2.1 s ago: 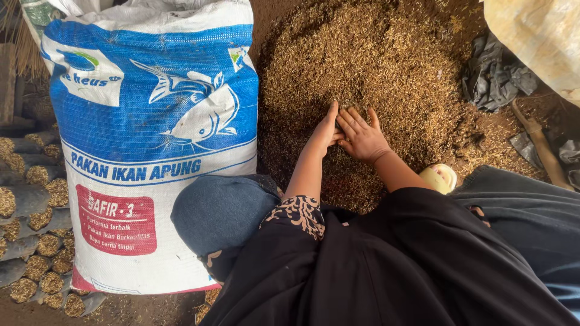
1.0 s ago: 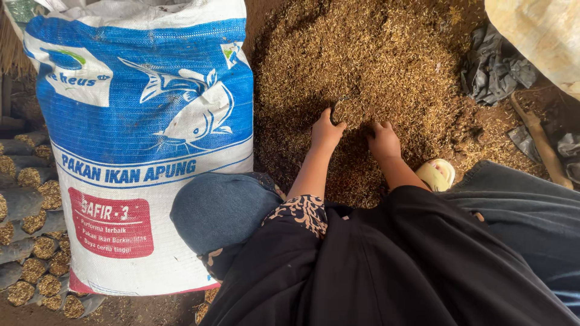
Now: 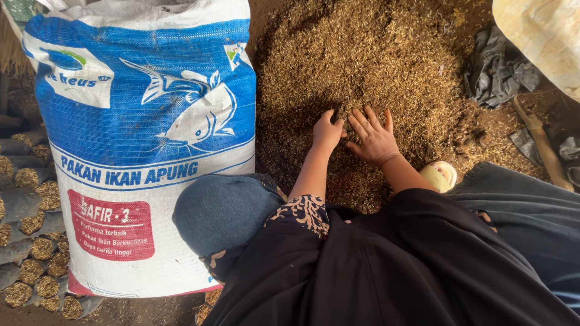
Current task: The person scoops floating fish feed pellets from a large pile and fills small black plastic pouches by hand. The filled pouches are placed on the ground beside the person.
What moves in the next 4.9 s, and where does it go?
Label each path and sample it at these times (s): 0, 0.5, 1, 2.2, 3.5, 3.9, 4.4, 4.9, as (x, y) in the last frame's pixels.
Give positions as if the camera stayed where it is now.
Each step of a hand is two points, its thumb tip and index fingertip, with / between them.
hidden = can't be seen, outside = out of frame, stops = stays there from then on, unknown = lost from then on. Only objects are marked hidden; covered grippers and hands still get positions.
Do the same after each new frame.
small black plastic pouch: (343, 118) (339, 116) (345, 111) (349, 110) (355, 112) (358, 113) (363, 108) (363, 82)
left hand: (343, 117)/(336, 107) (339, 116)/(336, 105) (337, 114)/(336, 100) (362, 125)/(344, 90) (363, 129)/(346, 90) (363, 127)/(350, 91) (373, 127)/(348, 85) (381, 101)/(345, 57)
right hand: (344, 142)/(348, 112) (339, 126)/(337, 101) (344, 131)/(345, 88) (346, 135)/(348, 104) (352, 125)/(362, 91) (346, 133)/(350, 103) (374, 89)/(377, 86) (374, 49)/(363, 67)

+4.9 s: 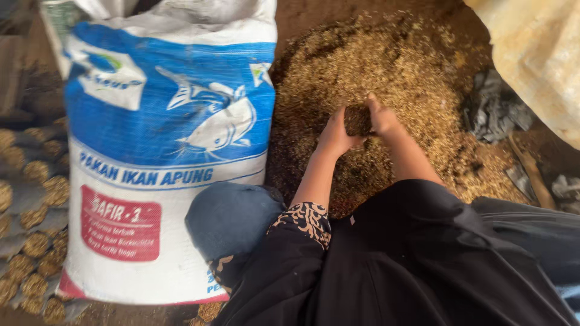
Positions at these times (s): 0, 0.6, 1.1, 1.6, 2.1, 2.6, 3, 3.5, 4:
small black plastic pouch: (357, 120) (69, 114) outside outside outside outside outside hidden hidden
left hand: (373, 138)/(343, 96) (191, 123)/(68, 73) outside outside outside outside (138, 261)/(43, 280) (348, 48)/(312, 3) (494, 101)/(491, 61)
right hand: (368, 92)/(359, 105) (84, 16)/(134, 47) outside outside outside outside (48, 291)/(38, 272) (419, 35)/(409, 17) (550, 79)/(551, 69)

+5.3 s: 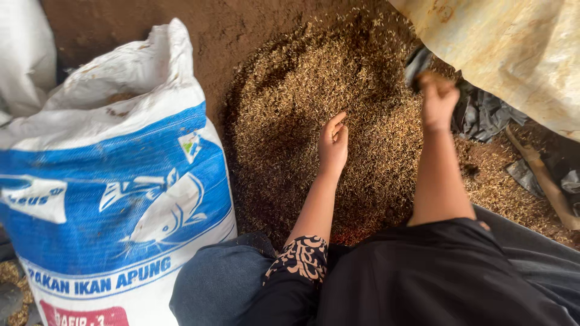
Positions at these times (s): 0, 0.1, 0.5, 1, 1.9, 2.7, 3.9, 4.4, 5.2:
small black plastic pouch: (417, 69) (376, 97) (326, 154) (300, 187) (313, 185) (334, 173) (326, 184) (326, 182) (301, 153)
left hand: (347, 125)/(344, 112) (338, 121)/(339, 115) (303, 151)/(303, 148) (292, 177)/(288, 174) (297, 175)/(292, 167) (325, 194)/(327, 185) (310, 177)/(307, 167) (328, 189)/(310, 167) (284, 142)/(276, 137)
right hand: (426, 71)/(422, 85) (387, 94)/(386, 105) (341, 143)/(339, 153) (308, 193)/(301, 181) (313, 171)/(306, 169) (348, 148)/(335, 146) (338, 155)/(327, 160) (344, 145)/(317, 160) (329, 244)/(311, 227)

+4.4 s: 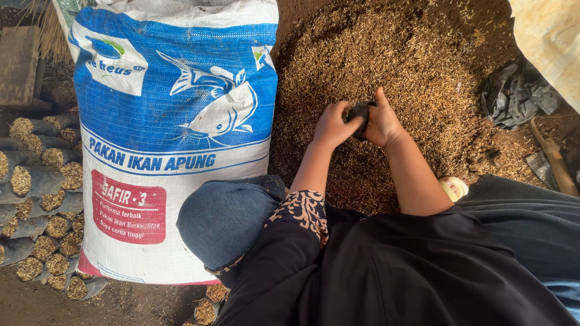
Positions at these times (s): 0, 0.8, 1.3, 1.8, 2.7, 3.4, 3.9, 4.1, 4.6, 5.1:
small black plastic pouch: (359, 118) (342, 90) (332, 97) (358, 95) (365, 96) (369, 101) (364, 98) (367, 100) stops
left hand: (362, 117)/(350, 100) (330, 77)/(324, 73) (321, 84)/(316, 76) (347, 79)/(346, 68) (358, 77)/(355, 74) (361, 98)/(349, 81) (360, 95)/(350, 79) (359, 89)/(354, 86) (355, 86)/(349, 89) (358, 96)/(354, 96)
right hand: (382, 85)/(351, 105) (343, 191)/(330, 173) (345, 134)/(332, 127) (388, 63)/(400, 56) (377, 93)/(380, 84) (384, 113)/(385, 105) (380, 98)/(381, 85) (378, 90)/(381, 91) (377, 95)/(381, 85) (367, 82)/(360, 61)

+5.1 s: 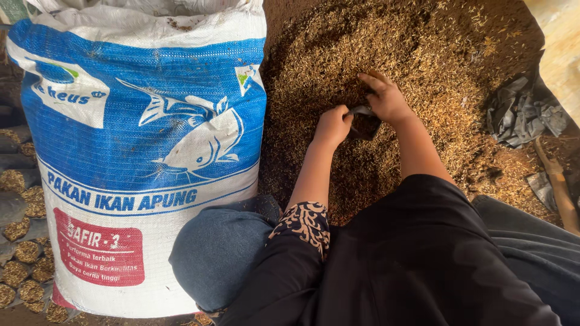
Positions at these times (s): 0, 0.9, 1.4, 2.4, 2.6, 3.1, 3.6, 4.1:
small black plastic pouch: (362, 122) (365, 126) (375, 124) (374, 119) (373, 120) (377, 115) (379, 121) (371, 124)
left hand: (354, 113)/(350, 113) (360, 114)/(352, 108) (365, 116)/(359, 120) (370, 114)/(366, 119) (372, 123)/(365, 121) (367, 118)/(359, 120) (374, 108)/(374, 104) (366, 130)/(366, 126)
right hand: (364, 98)/(357, 74) (371, 126)/(364, 112) (390, 121)/(388, 108) (375, 139)/(372, 123) (381, 134)/(376, 124) (388, 118)/(391, 109) (384, 134)/(383, 119) (360, 151)/(369, 131)

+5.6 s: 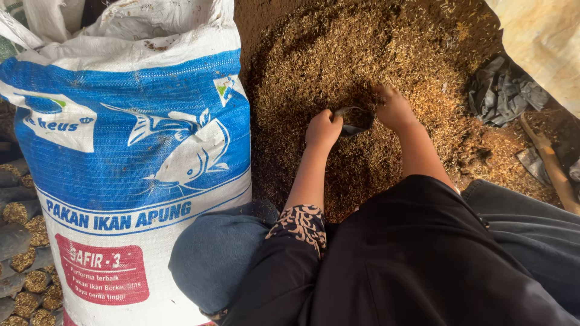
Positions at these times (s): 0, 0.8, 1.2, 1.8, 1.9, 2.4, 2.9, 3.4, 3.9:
small black plastic pouch: (353, 120) (348, 118) (347, 119) (332, 126) (333, 128) (352, 122) (347, 124) (349, 116) (349, 119)
left hand: (340, 115)/(333, 124) (354, 131)/(352, 142) (355, 131)/(351, 145) (332, 135)/(326, 141) (332, 132)/(326, 139) (361, 125)/(344, 146) (353, 132)/(348, 144) (349, 131)/(342, 122) (350, 106)/(338, 102)
right hand: (372, 111)/(372, 90) (365, 120)/(355, 110) (364, 127)/(350, 119) (321, 120)/(313, 89) (325, 113)/(316, 93) (360, 111)/(357, 100) (373, 138)/(354, 121) (358, 131)/(350, 121) (357, 111)/(366, 109)

